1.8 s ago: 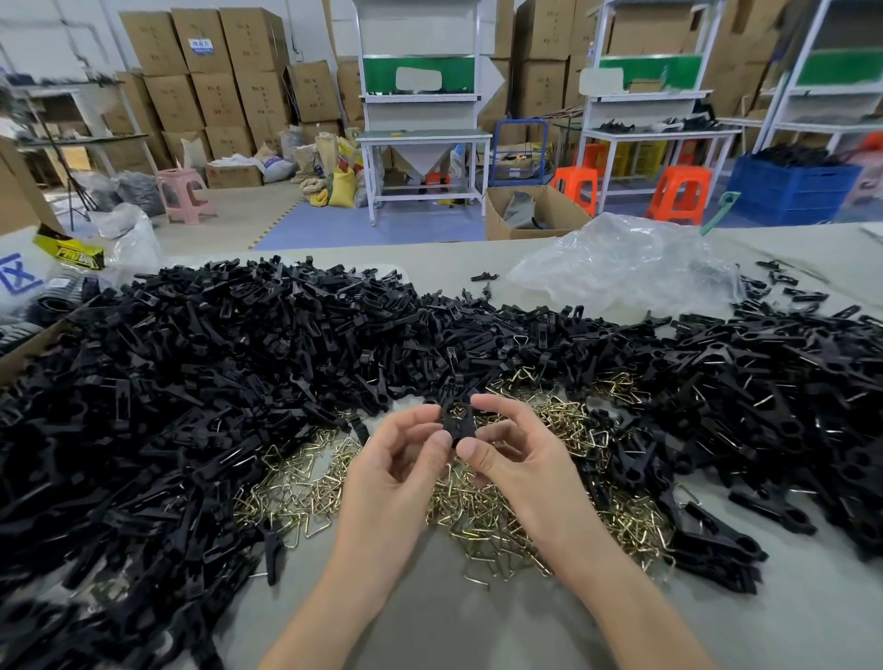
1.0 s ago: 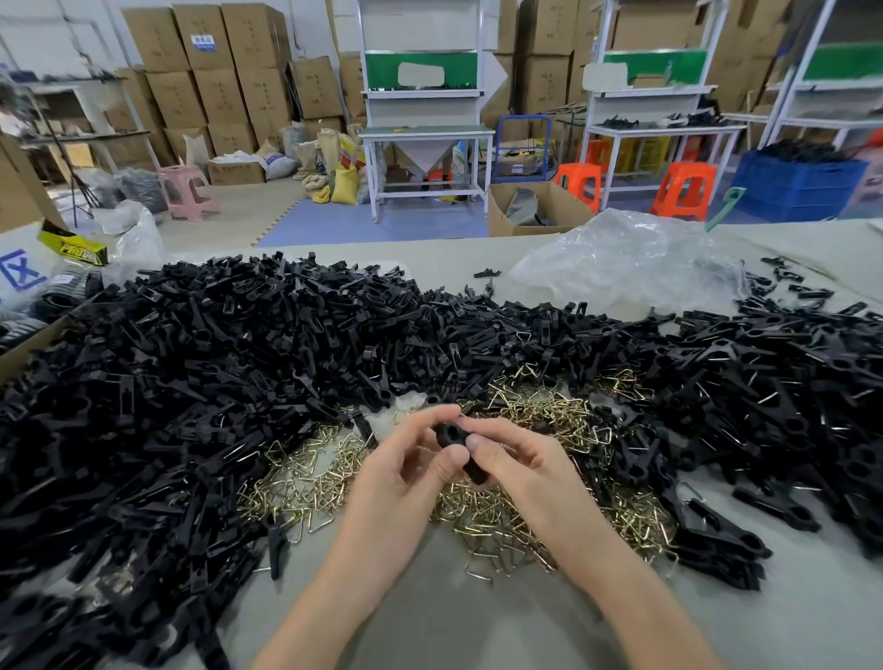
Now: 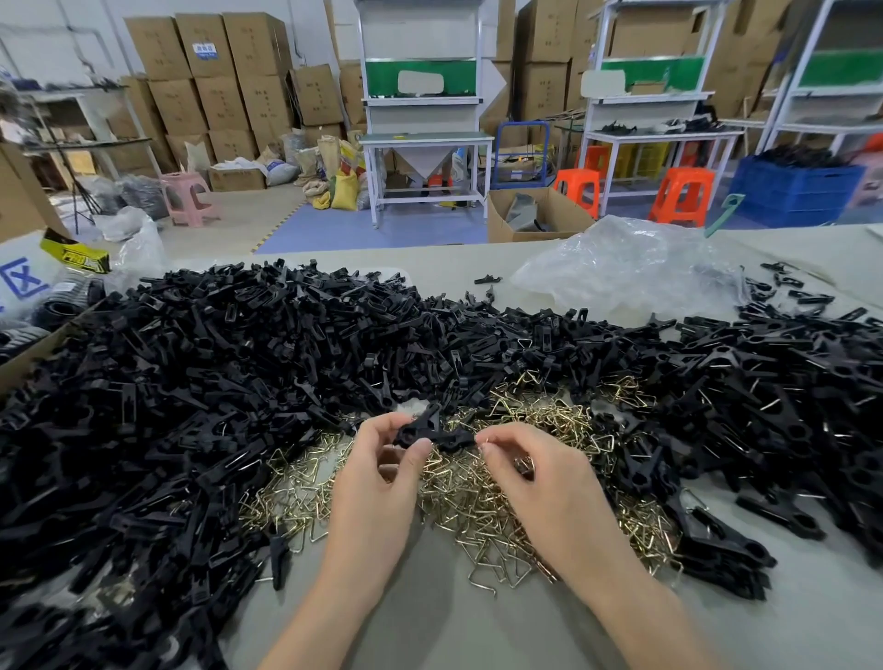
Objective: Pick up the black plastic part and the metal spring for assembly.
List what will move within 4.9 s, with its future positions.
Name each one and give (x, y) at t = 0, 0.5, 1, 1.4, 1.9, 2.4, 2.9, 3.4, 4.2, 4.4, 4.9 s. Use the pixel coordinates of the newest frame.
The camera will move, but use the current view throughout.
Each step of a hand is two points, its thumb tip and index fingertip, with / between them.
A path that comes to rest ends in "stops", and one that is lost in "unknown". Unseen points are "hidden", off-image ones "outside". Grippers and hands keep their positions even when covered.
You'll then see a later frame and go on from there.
black plastic clip: (419, 432) (455, 442) (467, 449) (470, 458) (468, 468) (469, 515) (446, 520) (441, 532) (430, 487) (438, 493) (465, 435)
brass wire spring: (481, 442) (491, 435) (489, 450) (490, 463) hidden hidden hidden hidden hidden hidden hidden
left hand: (427, 440)/(418, 425) (453, 461)/(453, 431) (458, 473)/(460, 441) (465, 474)/(464, 446) (481, 487)/(503, 459) (473, 466)/(519, 505) (497, 523)/(520, 542) (481, 478)/(504, 512) (490, 466)/(510, 502) (446, 435)/(496, 475) (450, 440)/(508, 451)
right hand: (485, 448)/(472, 441) (500, 436)/(489, 410) (490, 452)/(482, 414) (493, 458)/(483, 417) (473, 444)/(438, 442) (448, 475)/(412, 473) (436, 520)/(398, 510) (445, 519)/(411, 453) (421, 505)/(413, 472) (429, 520)/(420, 465) (477, 449)/(469, 417)

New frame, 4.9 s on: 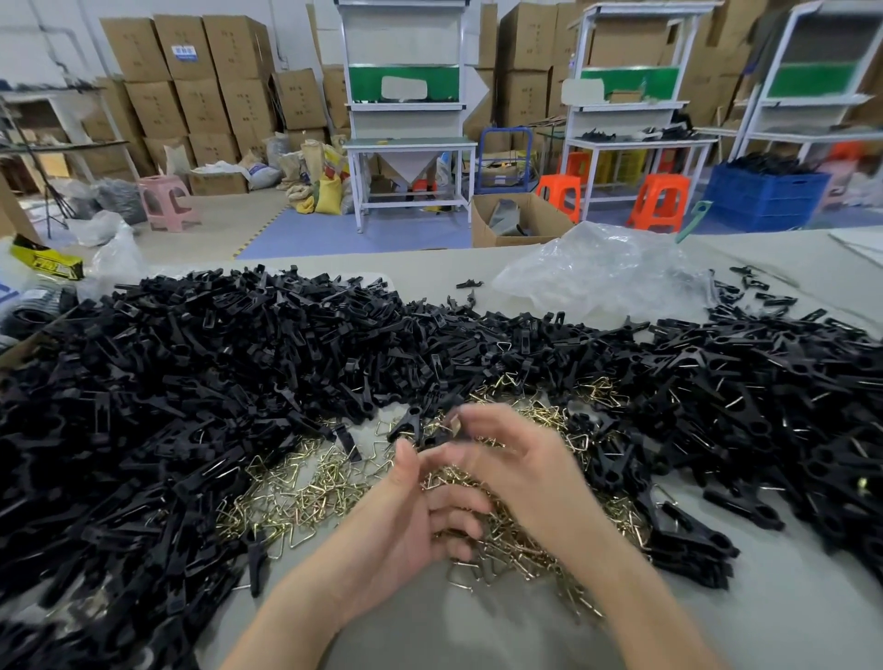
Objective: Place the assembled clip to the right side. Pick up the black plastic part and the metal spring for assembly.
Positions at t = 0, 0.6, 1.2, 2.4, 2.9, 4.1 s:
left hand: (423, 442)/(484, 452) (398, 446)/(404, 449) (334, 449)/(316, 450) (331, 456)/(325, 436) (319, 421)/(330, 402) (392, 430)/(421, 430)
right hand: (451, 451)/(445, 419) (477, 417)/(464, 386) (461, 446)/(437, 430) (461, 450)/(439, 441) (460, 450)/(436, 442) (427, 496)/(425, 477)

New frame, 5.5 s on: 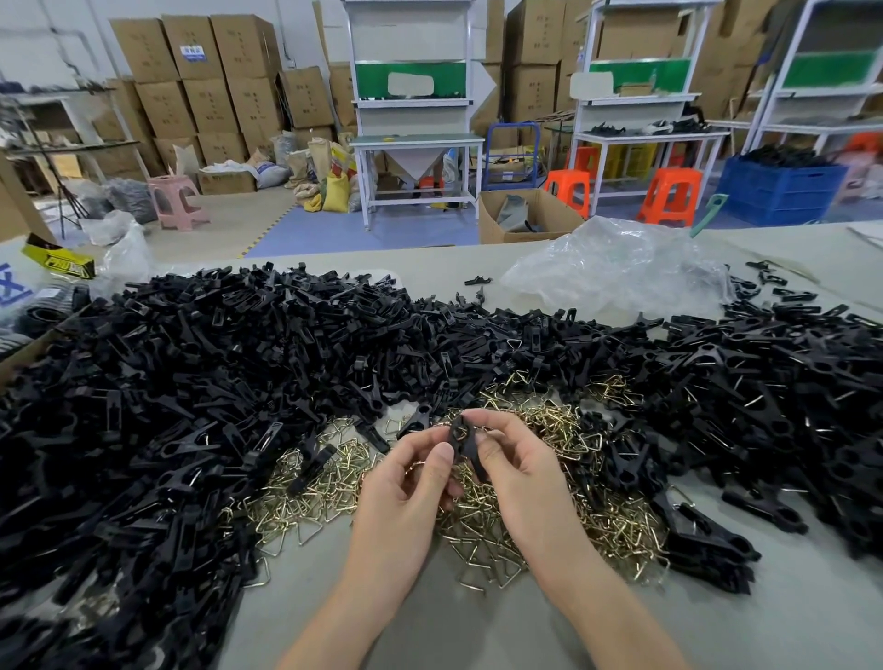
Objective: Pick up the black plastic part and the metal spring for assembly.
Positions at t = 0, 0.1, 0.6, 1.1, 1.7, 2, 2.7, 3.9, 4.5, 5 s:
black plastic clip: (464, 442) (462, 442) (458, 446) (394, 438) (397, 436) (398, 435) (401, 435) (402, 435) (404, 437) (436, 436)
brass wire spring: hidden hidden hidden hidden hidden hidden (496, 426) (479, 427) (461, 441) (499, 419)
left hand: (447, 449)/(454, 435) (445, 449)/(453, 434) (468, 468)/(463, 415) (405, 433)/(389, 427) (410, 431)/(393, 425) (411, 431)/(394, 426) (417, 434)/(399, 428) (418, 431)/(401, 427) (420, 432)/(402, 428) (447, 452)/(431, 437)
right hand: (479, 436)/(459, 418) (476, 436)/(457, 416) (474, 434)/(463, 410) (467, 455)/(455, 433) (459, 475)/(449, 467) (464, 482)/(461, 461) (499, 440)/(495, 410) (486, 434)/(481, 428) (478, 457)/(460, 436) (504, 418)/(497, 395)

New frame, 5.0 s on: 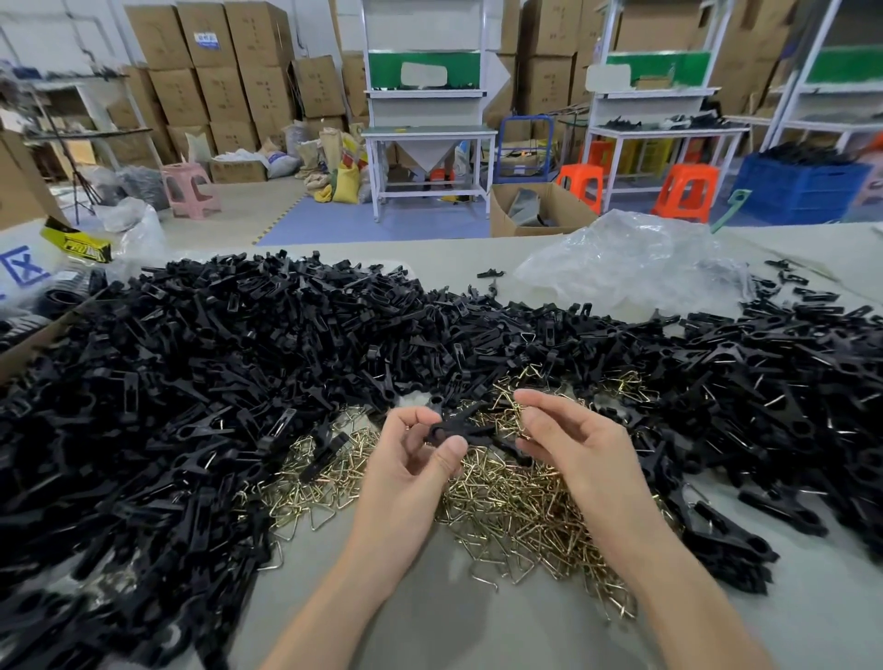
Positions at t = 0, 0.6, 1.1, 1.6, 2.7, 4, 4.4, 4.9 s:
black plastic clip: (453, 427) (454, 427) (464, 433) (471, 439) (472, 438) (486, 452) (460, 524) (453, 514)
brass wire spring: (516, 412) (486, 434) (497, 433) (495, 436) (494, 436) hidden hidden hidden
left hand: (464, 443)/(447, 428) (461, 440)/(444, 424) (471, 449)/(454, 430) (482, 454)/(464, 433) (480, 453)/(460, 431) (492, 469)/(502, 440) (498, 475)/(510, 470) (518, 528)/(491, 502)
right hand: (521, 411)/(514, 387) (507, 446)/(483, 424) (505, 424)/(515, 385) (501, 431)/(509, 391) (497, 432)/(500, 394) (491, 456)/(463, 416) (446, 492)/(424, 481) (451, 527)/(412, 502)

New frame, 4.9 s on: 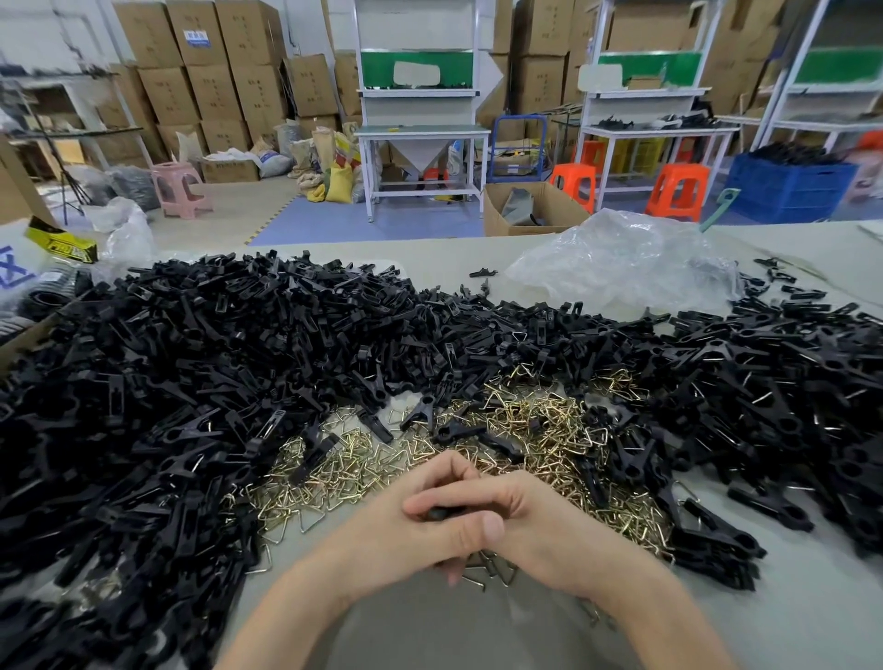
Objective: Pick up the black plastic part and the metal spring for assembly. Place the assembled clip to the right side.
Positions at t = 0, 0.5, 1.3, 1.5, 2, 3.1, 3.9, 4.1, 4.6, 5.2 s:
black plastic clip: (441, 514) (434, 468) (427, 472) (443, 473) hidden hidden hidden hidden hidden hidden
black plastic clip half: hidden hidden hidden hidden hidden (422, 411) (422, 411) (422, 411) (430, 416) (493, 410)
left hand: (506, 527)/(480, 502) (491, 455)/(483, 483) (454, 439)/(473, 492) (443, 431)/(491, 456) (425, 417)/(454, 434) (364, 457)/(377, 419) (339, 431)/(363, 405) (355, 432)/(385, 418) (400, 425)/(415, 408) (386, 468)/(397, 446)
right hand: (441, 526)/(401, 503) (407, 491)/(401, 434) (408, 516)/(407, 462) (422, 499)/(424, 447) (557, 338)/(551, 322) (474, 440)/(461, 422) (473, 439)/(459, 421) (471, 439)/(457, 420) (438, 440)/(435, 400) (493, 400)/(493, 395)

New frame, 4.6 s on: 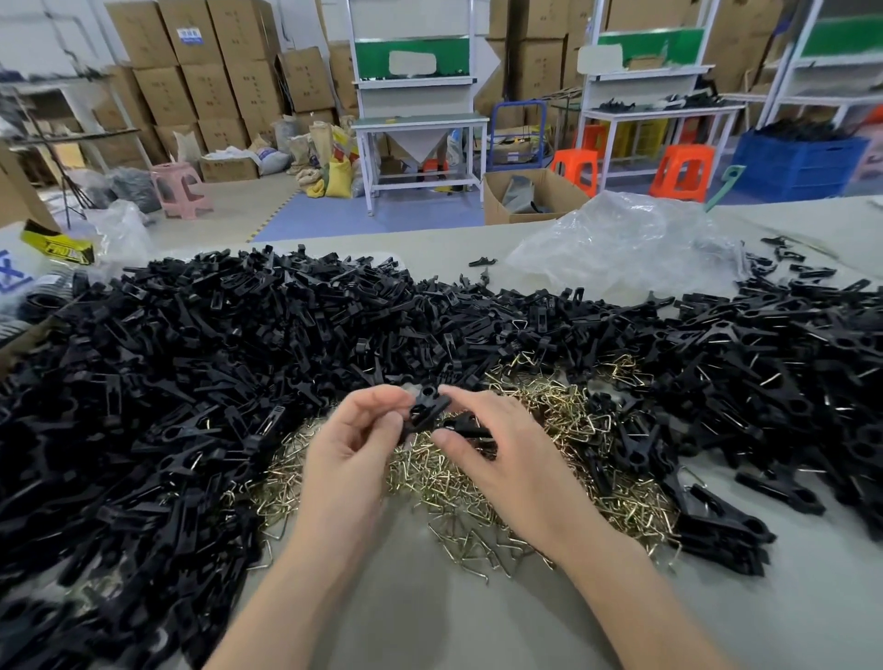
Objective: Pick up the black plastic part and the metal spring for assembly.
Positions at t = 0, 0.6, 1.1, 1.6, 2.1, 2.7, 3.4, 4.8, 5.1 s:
black plastic clip half: (429, 407) (493, 399) (463, 402) (456, 408) (457, 407) (456, 408) (442, 414) (469, 410) (457, 419)
black plastic clip half: hidden (364, 470) (429, 414) (435, 415) (435, 426) (421, 412) (429, 406) (462, 421) (451, 430)
left hand: (398, 417)/(412, 399) (386, 461)/(397, 438) (421, 429)/(421, 385) (436, 428)/(434, 402) (425, 435)/(450, 404) (427, 424)/(453, 392) (423, 430)/(441, 399) (407, 425)/(422, 424) (413, 414)/(430, 423)
right hand: (436, 432)/(434, 391) (492, 389)/(493, 384) (460, 426)/(455, 389) (449, 436)/(447, 389) (452, 431)/(449, 388) (450, 434)/(445, 387) (440, 441)/(435, 403) (465, 428)/(461, 388) (458, 441)/(451, 403)

